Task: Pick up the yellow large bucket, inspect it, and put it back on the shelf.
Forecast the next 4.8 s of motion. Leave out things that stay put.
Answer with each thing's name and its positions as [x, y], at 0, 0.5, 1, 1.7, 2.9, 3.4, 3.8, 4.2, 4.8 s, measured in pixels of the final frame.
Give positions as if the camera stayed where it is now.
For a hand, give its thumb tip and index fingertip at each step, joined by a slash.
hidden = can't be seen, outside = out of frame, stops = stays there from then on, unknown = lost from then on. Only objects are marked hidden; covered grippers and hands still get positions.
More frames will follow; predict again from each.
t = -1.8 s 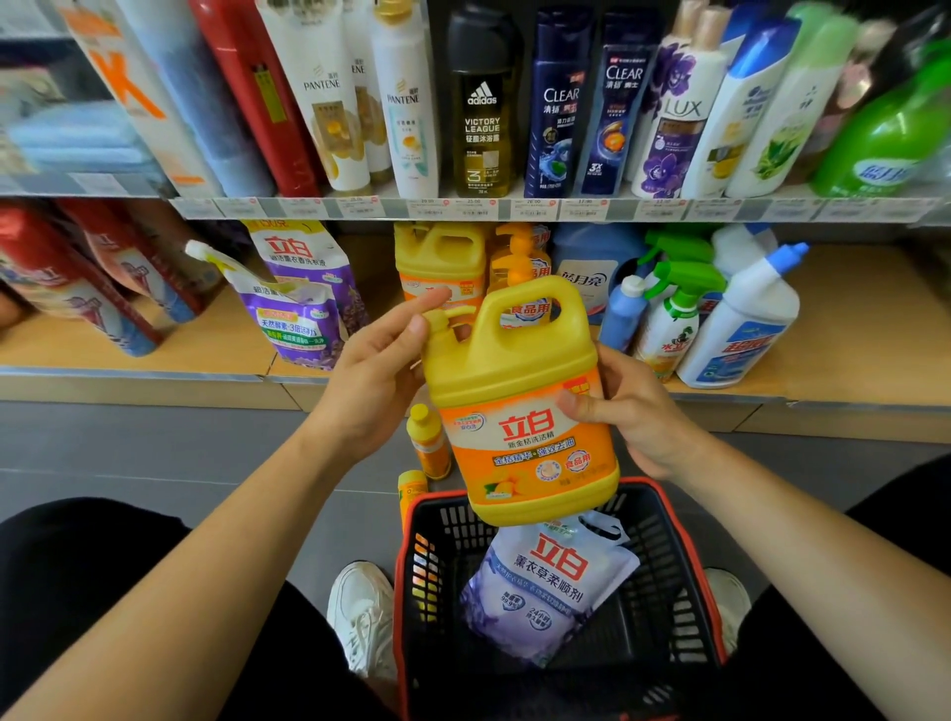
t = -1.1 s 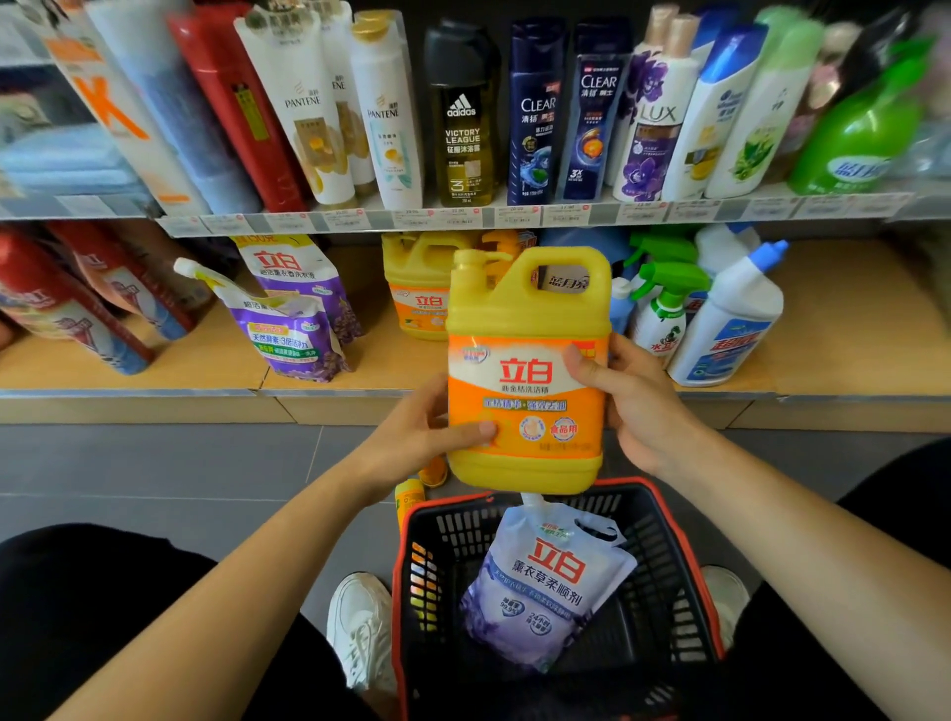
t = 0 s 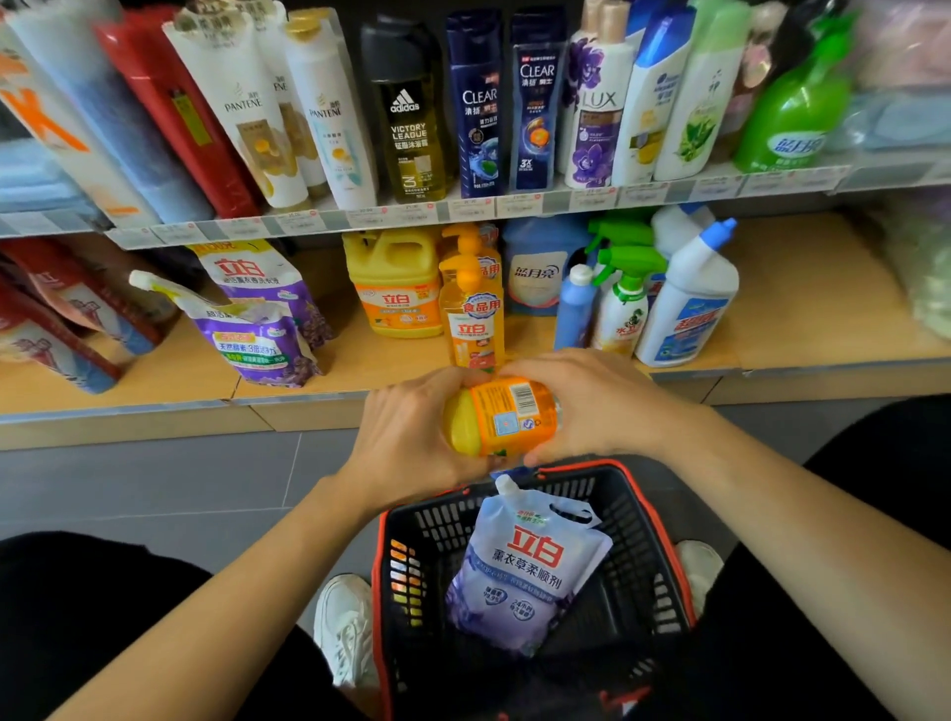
large yellow detergent jug: [502, 418] [495, 396] [484, 390] [462, 399] [475, 377] [487, 348] [443, 329] [326, 406] [334, 485]
left hand: [510, 460]/[486, 373] [460, 380]/[457, 335] [452, 377]/[438, 323] [391, 346]/[414, 323] [377, 348]/[375, 316] [439, 403]/[463, 430] [382, 361]/[389, 373] [327, 366]/[301, 371] [345, 449]/[320, 466]
right hand: [521, 465]/[495, 367] [510, 423]/[509, 355] [502, 421]/[508, 348] [497, 425]/[501, 351] [503, 379]/[505, 333] [527, 334]/[519, 316] [507, 339]/[495, 342] [458, 430]/[455, 401] [475, 472]/[459, 406]

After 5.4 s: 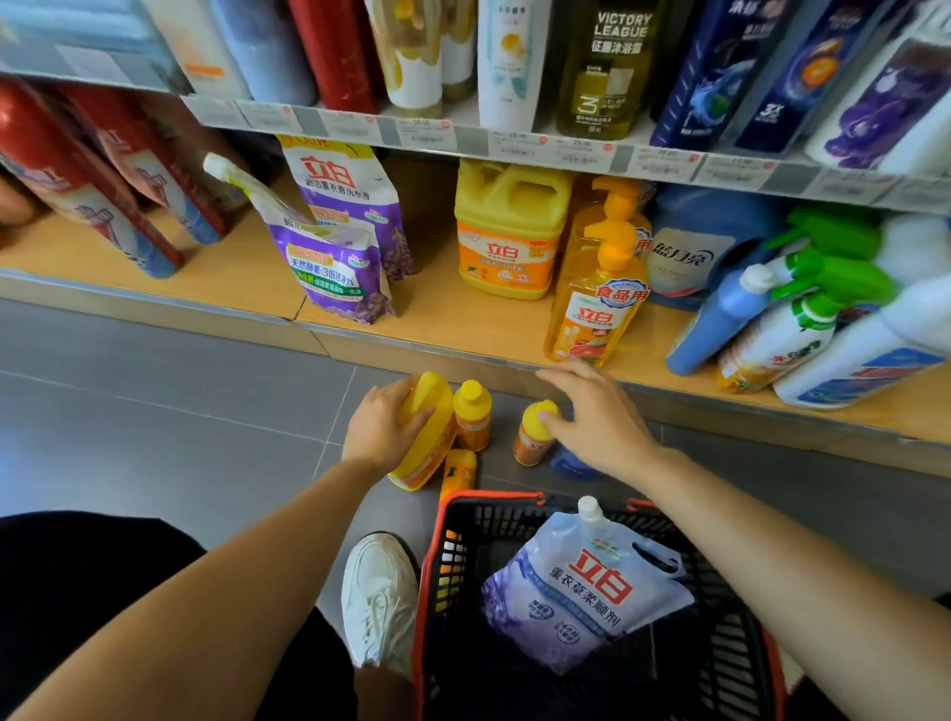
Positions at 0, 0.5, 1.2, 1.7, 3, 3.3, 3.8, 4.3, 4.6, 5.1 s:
large yellow detergent jug: [423, 431] [407, 419] [410, 416] [404, 418] [452, 493] stops
large yellow detergent jug: [510, 230] [492, 222] [468, 278] [460, 273] outside outside outside outside outside outside
left hand: [430, 409]/[416, 381] [421, 392]/[406, 385] [426, 387]/[413, 379] [424, 392]/[414, 374] [750, 630]/[759, 520] [705, 530]/[736, 448] [704, 506]/[708, 497] [713, 505]/[712, 481] [696, 480]/[732, 408] [670, 480]/[687, 396]
right hand: [539, 411]/[539, 367] [466, 268]/[505, 194] [502, 286]/[515, 257] [481, 241]/[493, 237] [834, 561]/[792, 532] [803, 530]/[791, 509] [733, 530]/[736, 497] [747, 516]/[747, 495] [787, 488]/[783, 467] [801, 476]/[795, 458]

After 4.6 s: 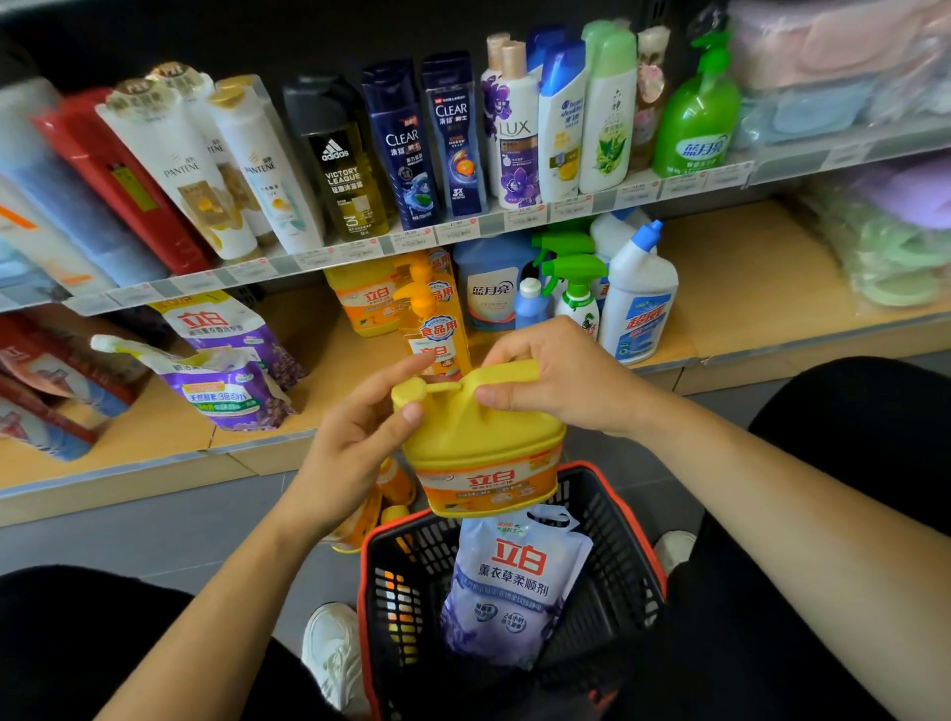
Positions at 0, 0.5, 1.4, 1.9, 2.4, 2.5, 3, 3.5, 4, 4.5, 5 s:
large yellow detergent jug: [484, 442] [487, 441] [444, 346] [439, 406] [447, 417] [447, 420] [459, 397] [453, 388] [442, 384] [457, 357] [458, 352]
left hand: [419, 405]/[436, 360] [412, 414]/[407, 362] [398, 387]/[356, 336] [451, 438]/[416, 349] [441, 409]/[428, 367] [431, 396]/[428, 370] [435, 407]/[434, 356] [381, 378]/[371, 340] [328, 352]/[378, 350] [444, 417]/[439, 387] [407, 399]/[418, 432]
right hand: [475, 391]/[482, 383] [481, 382]/[485, 375] [554, 291]/[535, 294] [467, 448]/[448, 342] [466, 460]/[449, 364] [467, 456]/[452, 364] [465, 432]/[464, 338] [472, 395]/[472, 327] [477, 387]/[474, 320] [494, 346]/[492, 312] [505, 323]/[491, 318]

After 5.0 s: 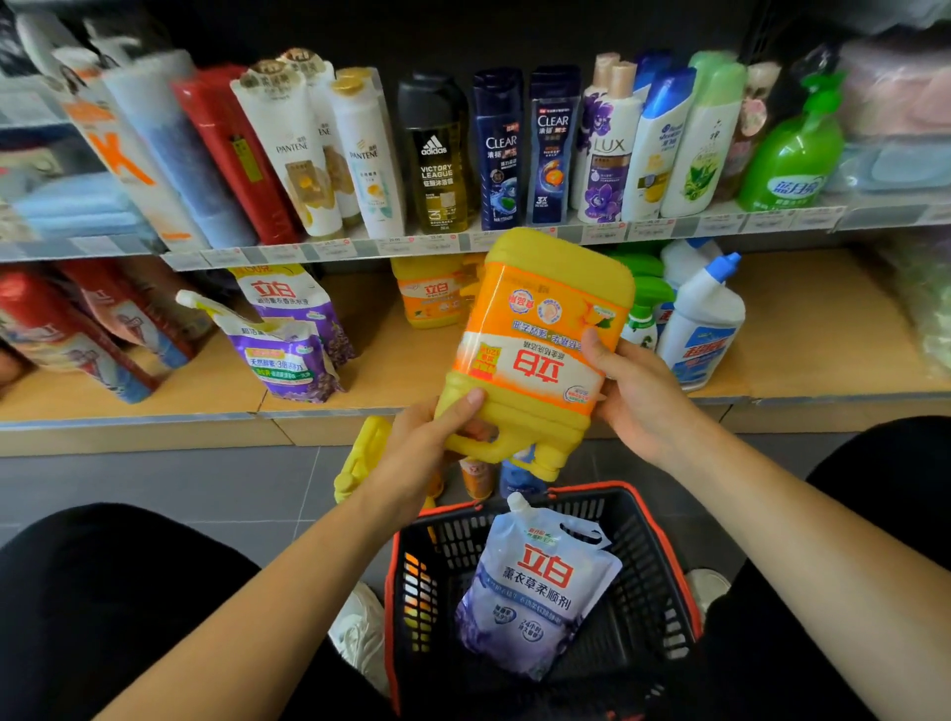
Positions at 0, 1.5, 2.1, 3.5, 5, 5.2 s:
large yellow detergent jug: [535, 354] [329, 466] hidden [324, 444] stops
large yellow detergent jug: [432, 290] [432, 290] [432, 290] [420, 310] [509, 444] [529, 439]
left hand: [480, 391]/[481, 425] [333, 430]/[320, 445] [396, 349]/[390, 342] [432, 334]/[399, 309] [486, 476]/[491, 413] [506, 474]/[505, 402]
right hand: [583, 332]/[565, 325] [405, 349]/[407, 324] [458, 325]/[459, 284] [473, 310]/[475, 285] [515, 408]/[523, 379] [520, 416]/[530, 388]

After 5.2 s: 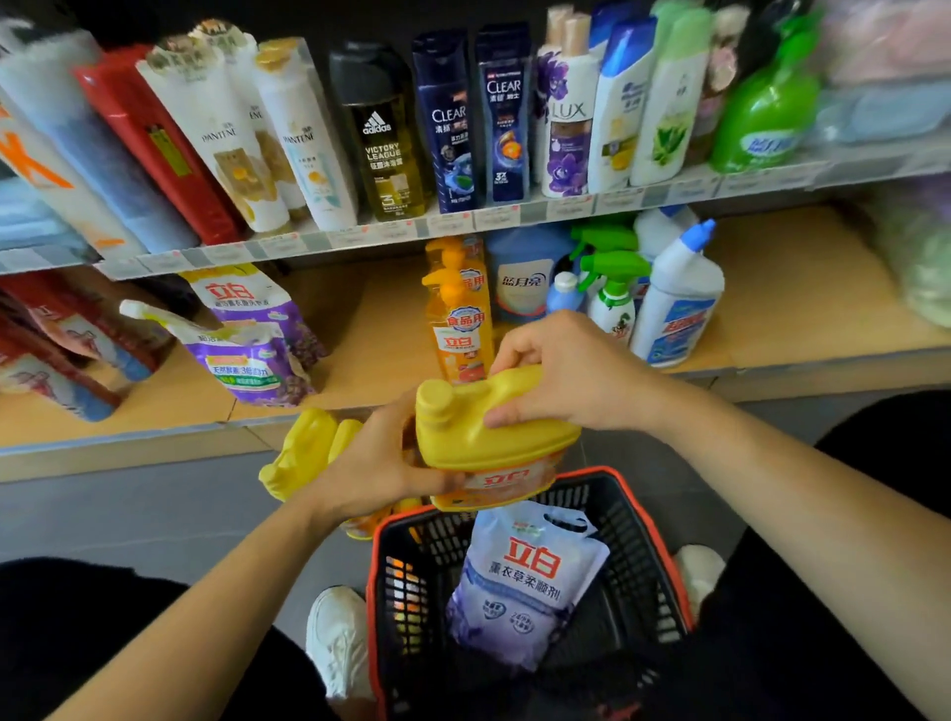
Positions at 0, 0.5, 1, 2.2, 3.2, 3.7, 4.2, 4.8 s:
large yellow detergent jug: [493, 442] [530, 440] [513, 446] [474, 427] [474, 426] [475, 420] [474, 434] [477, 362]
left hand: [472, 479]/[469, 401] [475, 421]/[480, 395] [465, 435]/[469, 410] [439, 408]/[440, 358] [403, 387]/[420, 345] [426, 395]/[428, 341] [434, 404]/[423, 348] [423, 398]/[415, 378]
right hand: [481, 419]/[492, 386] [490, 425]/[525, 387] [481, 430]/[514, 397] [461, 407]/[488, 375] [475, 390]/[493, 358] [474, 388]/[497, 355] [464, 401]/[493, 369] [504, 309]/[539, 301]

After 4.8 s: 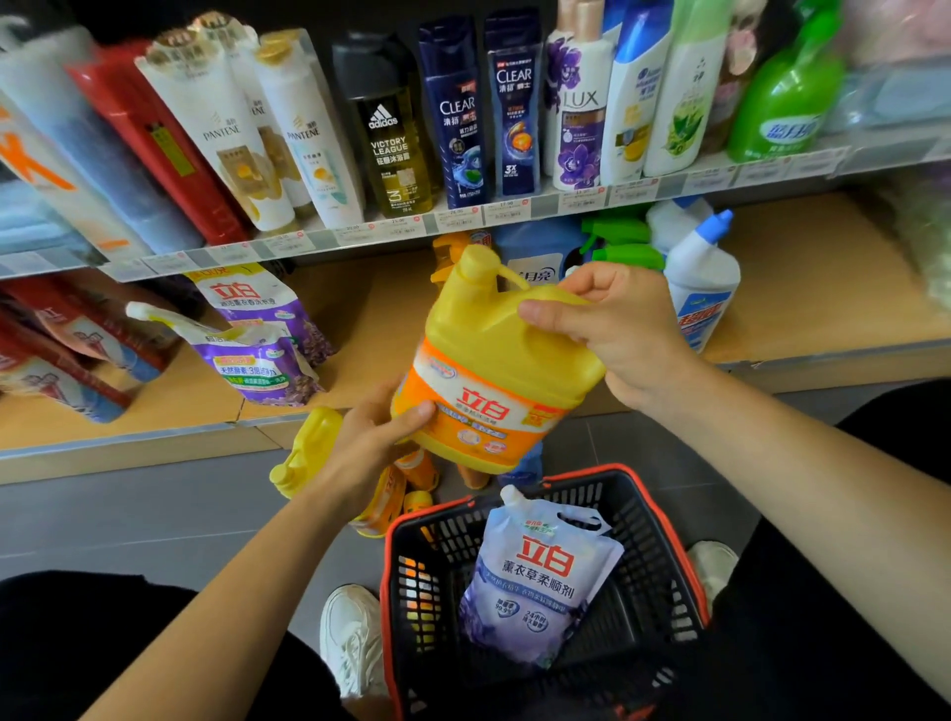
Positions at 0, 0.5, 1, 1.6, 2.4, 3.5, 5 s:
large yellow detergent jug: [495, 366] [468, 323] [458, 388] [467, 410] [473, 392] [490, 356] [531, 396]
left hand: [437, 401]/[426, 379] [415, 369]/[404, 336] [459, 425]/[424, 323] [466, 402]/[455, 346] [436, 378]/[436, 338] [394, 366]/[385, 326] [545, 398]/[516, 367]
right hand: [521, 309]/[557, 301] [566, 273]/[564, 279] [497, 429]/[471, 330] [476, 459]/[461, 363] [480, 430]/[473, 336] [504, 359]/[508, 301] [542, 445]/[535, 354]

